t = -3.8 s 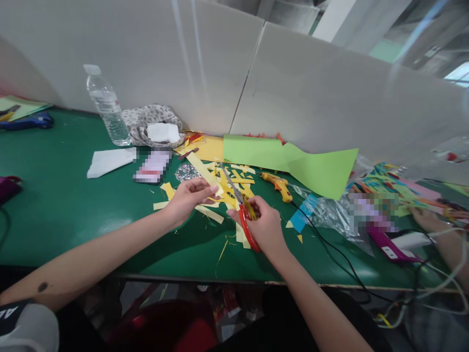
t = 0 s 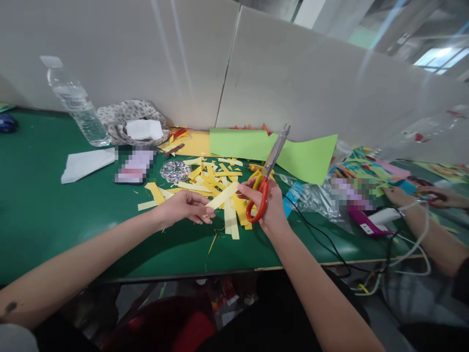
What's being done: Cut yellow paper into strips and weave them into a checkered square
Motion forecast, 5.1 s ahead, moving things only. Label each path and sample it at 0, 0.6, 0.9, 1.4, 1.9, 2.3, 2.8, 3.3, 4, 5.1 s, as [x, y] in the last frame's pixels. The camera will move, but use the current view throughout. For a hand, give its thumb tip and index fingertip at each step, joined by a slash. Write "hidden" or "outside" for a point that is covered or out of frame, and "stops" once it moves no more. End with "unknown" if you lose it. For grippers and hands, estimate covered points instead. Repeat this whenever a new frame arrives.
scissors with red and yellow handles: [264, 177] [266, 176] [258, 179] [250, 184] [238, 191] [237, 190] [226, 198] [223, 199] [224, 198] [236, 190]
pale yellow paper strip: [222, 197] [220, 186] [218, 195] [210, 186] [209, 186] [210, 185] [185, 163] [185, 163] [186, 163] [213, 188]
left hand: [215, 211]/[214, 212] [204, 188]/[201, 188] [207, 193]/[203, 195] [208, 191]/[207, 194] [209, 195]/[208, 197] [213, 202]/[210, 202] [200, 182]/[195, 182] [200, 185]/[196, 182] [201, 184]/[197, 185] [213, 204]/[210, 195]
right hand: [237, 186]/[251, 182] [239, 187]/[251, 182] [232, 194]/[247, 186] [224, 196]/[239, 190] [214, 202]/[230, 195] [214, 201]/[230, 195] [212, 210]/[227, 190] [206, 211]/[224, 192] [211, 210]/[225, 197] [214, 202]/[231, 195]

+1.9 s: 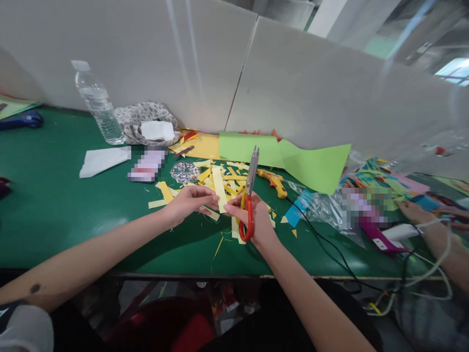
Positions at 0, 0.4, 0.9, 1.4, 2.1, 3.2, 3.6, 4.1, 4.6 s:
scissors with red and yellow handles: [248, 196] [247, 195] [234, 202] [232, 203] [232, 202] [246, 195] [269, 188] [262, 189] [245, 195]
pale yellow paper strip: [219, 189] [220, 188] [197, 165] [197, 166] [198, 166] [223, 191] [202, 200] [210, 197] [219, 194]
pale yellow paper strip: [209, 213] [209, 213] [209, 213] [209, 213] [209, 213] [209, 213] [209, 213] [212, 204] [225, 195]
left hand: [219, 198]/[217, 200] [222, 205]/[219, 205] [211, 185]/[206, 185] [211, 187]/[207, 185] [212, 187]/[207, 187] [222, 207]/[219, 198] [212, 202]/[208, 200] [209, 202]/[208, 205] [217, 192]/[214, 194]
right hand: [224, 205]/[239, 200] [224, 205]/[240, 199] [220, 213]/[236, 194] [215, 213]/[233, 196] [220, 213]/[234, 201] [223, 205]/[240, 199] [249, 187]/[262, 190] [243, 190]/[255, 192] [225, 206]/[238, 197]

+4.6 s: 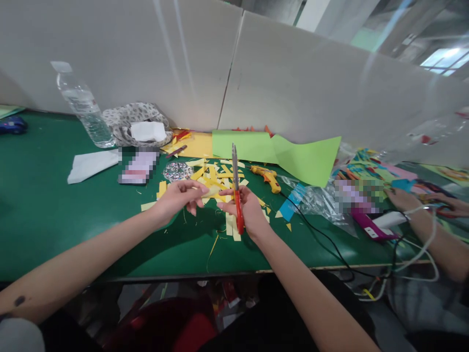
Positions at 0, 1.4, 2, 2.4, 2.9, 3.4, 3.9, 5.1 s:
scissors with red and yellow handles: [237, 192] [242, 192] [245, 189] [235, 194] [239, 191] [242, 190] [261, 182] [269, 179]
pale yellow paper strip: [211, 193] [211, 199] [203, 216] [202, 224] [206, 212] [207, 211] [223, 197] [228, 195]
pale yellow paper strip: [211, 194] [210, 206] [204, 220] hidden hidden hidden hidden hidden
left hand: [208, 190]/[207, 193] [207, 220]/[221, 205] [216, 209]/[223, 216] [220, 215]/[224, 228] [220, 208]/[215, 212] [220, 208]/[211, 211] [214, 200]/[211, 203] [212, 201]/[208, 202]
right hand: [217, 205]/[230, 195] [220, 207]/[227, 200] [220, 202]/[235, 194] [214, 205]/[231, 197] [217, 203]/[233, 194] [218, 202]/[234, 193] [237, 189]/[252, 185] [244, 185]/[262, 183]

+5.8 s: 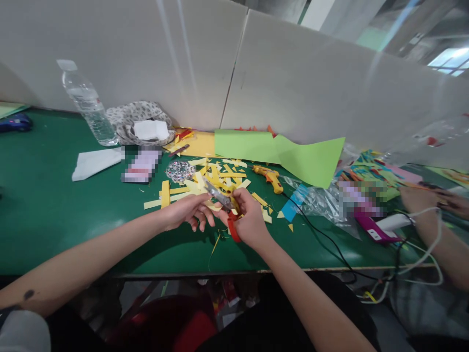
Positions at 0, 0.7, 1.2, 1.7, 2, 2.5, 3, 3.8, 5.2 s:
scissors with red and yellow handles: [229, 205] [237, 197] [261, 181] [261, 181] [238, 193] [225, 201] stops
pale yellow paper strip: [207, 196] [212, 226] [229, 203] [228, 202] [210, 169] [194, 158] [196, 159] [195, 159] [190, 168]
left hand: [215, 196]/[218, 218] [225, 237]/[224, 249] [221, 218]/[219, 219] [222, 217]/[219, 223] [210, 187]/[210, 190] [203, 180]/[202, 183] [205, 183]/[205, 185] [205, 181]/[205, 185] [203, 178]/[199, 181]
right hand: [213, 216]/[231, 204] [214, 211]/[230, 201] [236, 188]/[252, 185] [236, 189]/[252, 185] [221, 201]/[234, 190] [210, 210]/[228, 194] [209, 211]/[227, 195] [209, 211]/[228, 207] [208, 210]/[228, 210]

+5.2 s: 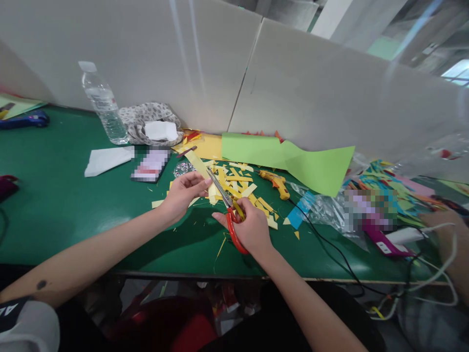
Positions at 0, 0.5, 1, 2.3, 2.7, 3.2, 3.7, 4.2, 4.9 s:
pale yellow paper strip: [201, 170] [207, 176] [209, 178] [214, 189] [214, 189] [215, 190] [215, 194] [216, 196] [214, 190]
left hand: [213, 181]/[209, 184] [216, 186]/[212, 188] [217, 189]/[212, 191] [221, 197]/[214, 198] [221, 197]/[214, 198] [209, 180]/[206, 177] [209, 179]/[205, 182] [213, 184]/[208, 185] [217, 191]/[212, 191]

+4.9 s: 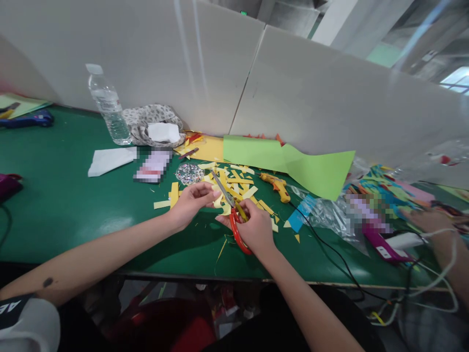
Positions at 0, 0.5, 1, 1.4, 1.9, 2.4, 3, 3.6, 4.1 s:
scissors with red and yellow handles: [234, 206] [243, 202] [238, 204] [239, 204] [241, 203] [245, 202] [238, 204] stops
pale yellow paper strip: [216, 192] [216, 200] [217, 203] [217, 203] [217, 203] [221, 201] [211, 181] stops
left hand: [220, 193]/[215, 193] [214, 186]/[209, 187] [215, 188]/[209, 190] [214, 185]/[211, 188] [212, 183]/[209, 185] [215, 184]/[215, 187] [219, 192]/[214, 192] [217, 195]/[213, 193] [217, 196]/[216, 191]
right hand: [219, 215]/[240, 216] [220, 216]/[237, 206] [218, 222]/[231, 209] [221, 221]/[232, 209] [222, 221]/[234, 208] [224, 216]/[239, 207] [225, 214]/[242, 200] [225, 213]/[243, 201] [225, 214]/[243, 205]

